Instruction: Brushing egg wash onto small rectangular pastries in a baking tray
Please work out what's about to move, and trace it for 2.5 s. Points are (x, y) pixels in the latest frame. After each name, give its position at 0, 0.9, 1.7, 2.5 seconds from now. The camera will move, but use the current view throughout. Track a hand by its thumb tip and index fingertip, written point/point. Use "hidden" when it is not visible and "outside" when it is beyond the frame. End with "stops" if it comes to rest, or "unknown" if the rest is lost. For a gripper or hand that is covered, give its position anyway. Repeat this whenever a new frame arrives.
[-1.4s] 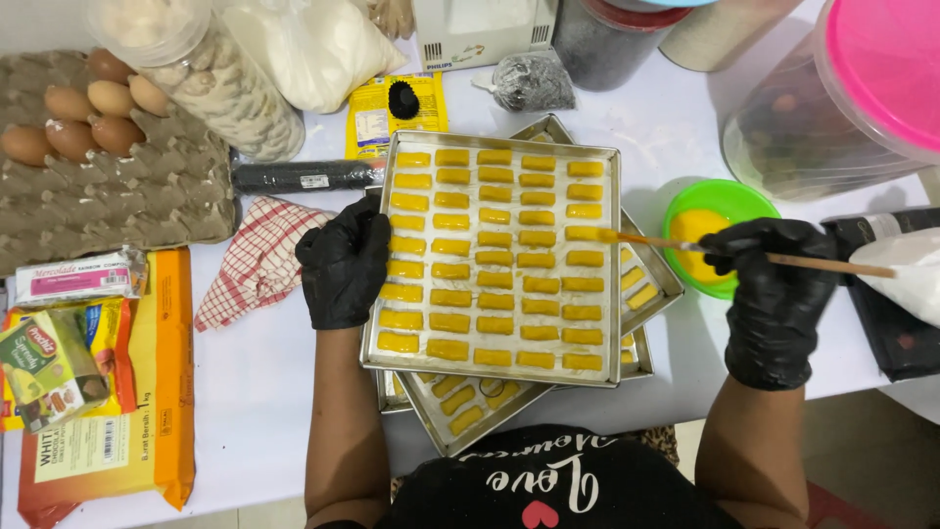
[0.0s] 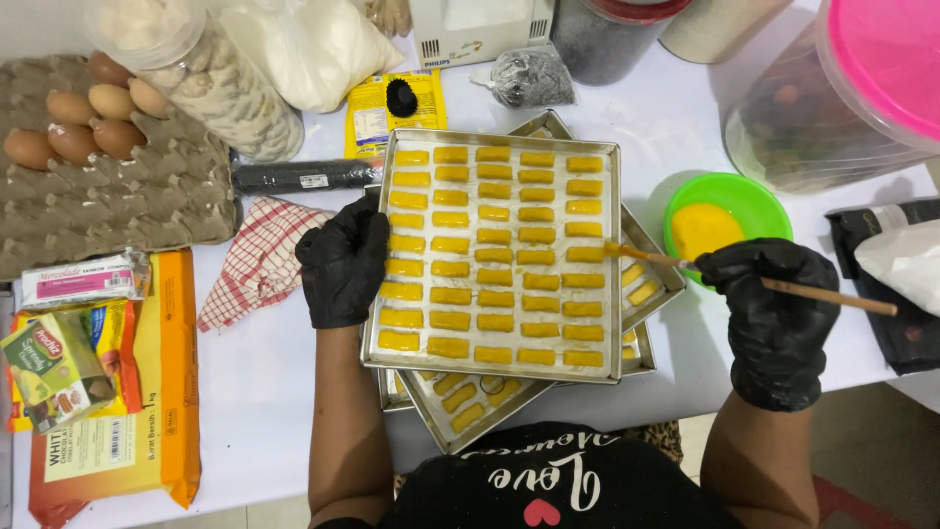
wooden pastry brush: (750, 278) (747, 343) (803, 269) (808, 264)
left hand: (379, 217)/(379, 199) (380, 215)/(380, 199) (387, 231)/(374, 227) (369, 232)/(374, 226)
right hand: (731, 279)/(743, 260) (726, 327)/(697, 337) (794, 283)/(779, 295) (615, 275)/(622, 252)

